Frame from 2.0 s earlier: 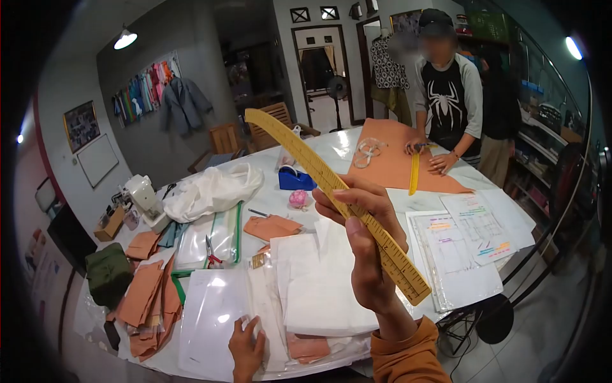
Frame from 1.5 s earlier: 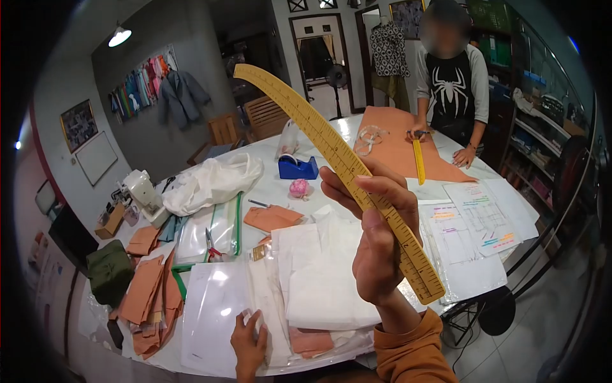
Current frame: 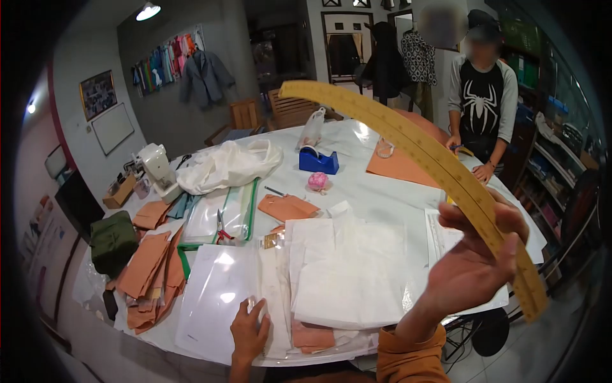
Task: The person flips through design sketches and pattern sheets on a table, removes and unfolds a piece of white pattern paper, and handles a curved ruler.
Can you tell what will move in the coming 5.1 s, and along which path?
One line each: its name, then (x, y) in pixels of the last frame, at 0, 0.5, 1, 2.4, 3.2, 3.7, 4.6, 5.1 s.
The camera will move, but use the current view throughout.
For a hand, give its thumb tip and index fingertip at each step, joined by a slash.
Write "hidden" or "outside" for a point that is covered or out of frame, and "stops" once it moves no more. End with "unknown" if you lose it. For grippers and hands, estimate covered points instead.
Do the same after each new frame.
yellow curved hip ruler: (440, 165) (374, 324) (308, 329) (384, 215) (392, 259) (387, 257) stops
right hand: (518, 239)/(502, 198) (428, 364)/(458, 293) outside/(341, 362) (442, 284)/(441, 268) (411, 305)/(417, 293) (400, 307)/(408, 297) stops

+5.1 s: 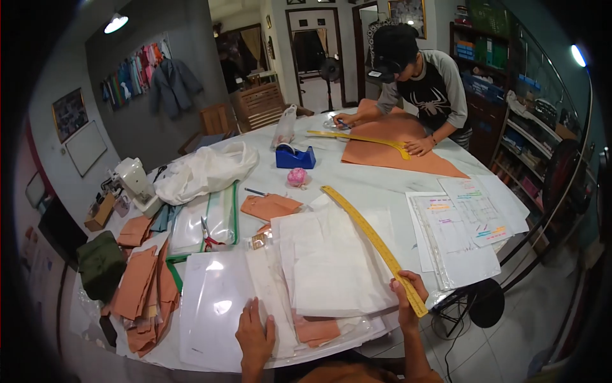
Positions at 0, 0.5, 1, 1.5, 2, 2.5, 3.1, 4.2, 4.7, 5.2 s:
yellow curved hip ruler: (377, 243) (361, 231) (388, 237) (395, 251) (398, 254) (394, 252) (387, 250) (380, 250) stops
right hand: (397, 283)/(402, 274) (378, 312)/(384, 302) (391, 302)/(398, 294) (399, 299)/(405, 290) (401, 295)/(406, 289) (393, 296)/(402, 289) (383, 298)/(391, 283) outside (427, 210)/(435, 206) (425, 213)/(427, 205)

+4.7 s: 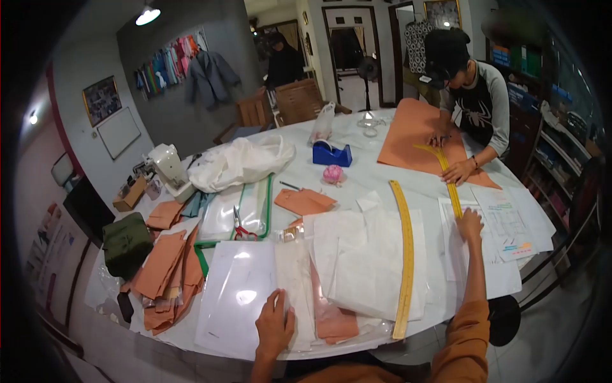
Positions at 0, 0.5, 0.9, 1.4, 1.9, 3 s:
right hand: (457, 219)/(466, 215) (455, 221)/(458, 213) (450, 222)/(455, 211) (447, 221)/(452, 211) (447, 221)/(452, 213) (445, 220)/(451, 216)

